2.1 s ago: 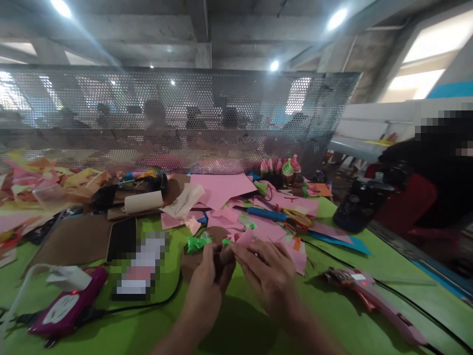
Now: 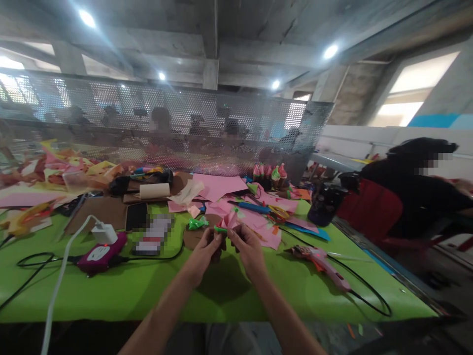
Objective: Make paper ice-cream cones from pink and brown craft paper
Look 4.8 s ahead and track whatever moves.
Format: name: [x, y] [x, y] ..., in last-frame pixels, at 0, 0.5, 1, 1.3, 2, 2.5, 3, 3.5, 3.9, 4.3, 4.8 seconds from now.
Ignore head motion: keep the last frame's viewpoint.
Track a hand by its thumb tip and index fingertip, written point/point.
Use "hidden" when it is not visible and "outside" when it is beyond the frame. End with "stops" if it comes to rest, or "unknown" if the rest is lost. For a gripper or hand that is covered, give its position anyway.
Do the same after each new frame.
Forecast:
left hand: [224, 234]/[222, 237] [222, 233]/[222, 235] [221, 233]/[223, 235] [225, 234]/[220, 237] [223, 238]/[217, 233] [219, 240]/[217, 229] [220, 236]/[218, 224] [216, 231]/[218, 226] [216, 229]/[221, 231] [215, 228]/[220, 230] [218, 239]/[221, 232]
right hand: [228, 229]/[232, 240] [230, 228]/[234, 240] [228, 229]/[233, 240] [226, 230]/[230, 240] [224, 231]/[225, 239] [224, 231]/[227, 240] [223, 232]/[225, 241] [219, 237]/[221, 236] [219, 236]/[221, 237] [219, 237]/[220, 235] [235, 225]/[239, 241]

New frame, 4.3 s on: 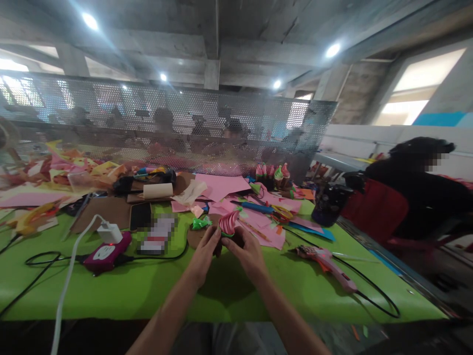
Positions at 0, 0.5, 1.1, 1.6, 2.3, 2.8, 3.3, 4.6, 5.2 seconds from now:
shiny green ribbon bundle: [201, 223] [201, 223] [203, 220] [210, 219] [206, 217] [207, 217] [209, 218] [213, 218] [215, 216]
left hand: [220, 228]/[224, 231] [222, 239]/[224, 232] [199, 224]/[203, 219] [202, 226]/[206, 217] [201, 223]/[206, 215] [200, 223]/[207, 216] [204, 223]/[213, 211] [210, 223]/[217, 213] [209, 222]/[215, 212]
right hand: [223, 237]/[224, 235] [239, 225]/[243, 241] [230, 220]/[226, 217] [214, 212]/[214, 210] [216, 219]/[214, 216] [217, 218]/[212, 214] [219, 220]/[214, 217] [217, 210]/[218, 206] [220, 209]/[219, 207]

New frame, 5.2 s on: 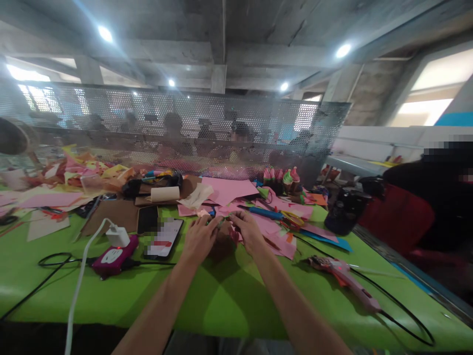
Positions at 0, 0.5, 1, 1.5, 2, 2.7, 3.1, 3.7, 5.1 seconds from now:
shiny green ribbon bundle: [222, 222] [220, 222] [219, 224] [218, 226] [216, 229] [218, 230] [215, 231] stops
left hand: [216, 228]/[222, 217] [217, 227]/[222, 217] [216, 228]/[224, 215] [212, 229]/[223, 219] [214, 220]/[218, 215] [220, 227]/[221, 224] [218, 224]/[216, 225] [217, 223]/[216, 225] [214, 221]/[211, 223]
right hand: [227, 215]/[226, 213] [225, 217]/[226, 215] [224, 217]/[225, 215] [227, 214]/[227, 211] [224, 219]/[227, 220] [224, 227]/[226, 227] [223, 226]/[225, 224] [224, 219]/[231, 221] [224, 217]/[224, 222]

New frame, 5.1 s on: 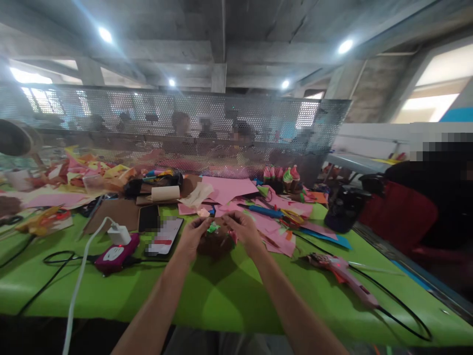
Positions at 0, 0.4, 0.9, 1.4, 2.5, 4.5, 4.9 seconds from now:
brown paper cone with pink swirl and green trim: [231, 238] [231, 238] [231, 238] [231, 238] [229, 227] [219, 223] [220, 224]
shiny green ribbon bundle: [213, 229] [213, 230] [215, 231] [213, 229] [203, 229] stops
left hand: [213, 219]/[211, 222] [218, 223]/[211, 221] [219, 223]/[218, 220] [219, 222]/[216, 224] [231, 239]/[226, 225] unknown
right hand: [223, 216]/[223, 220] [217, 226]/[217, 220] [222, 221]/[222, 224] [220, 224]/[220, 218] [234, 217]/[235, 220] [227, 226]/[225, 224] [226, 228]/[225, 224]

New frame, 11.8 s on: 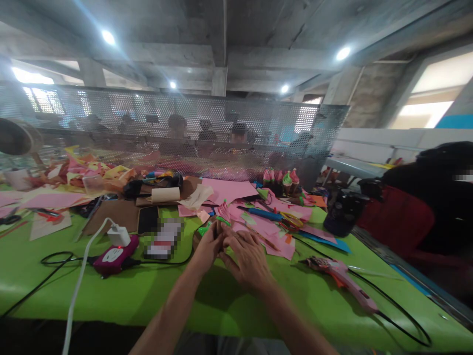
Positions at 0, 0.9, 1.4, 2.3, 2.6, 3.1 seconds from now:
left hand: [231, 231]/[228, 228] [228, 232]/[224, 218] [229, 232]/[222, 215] stops

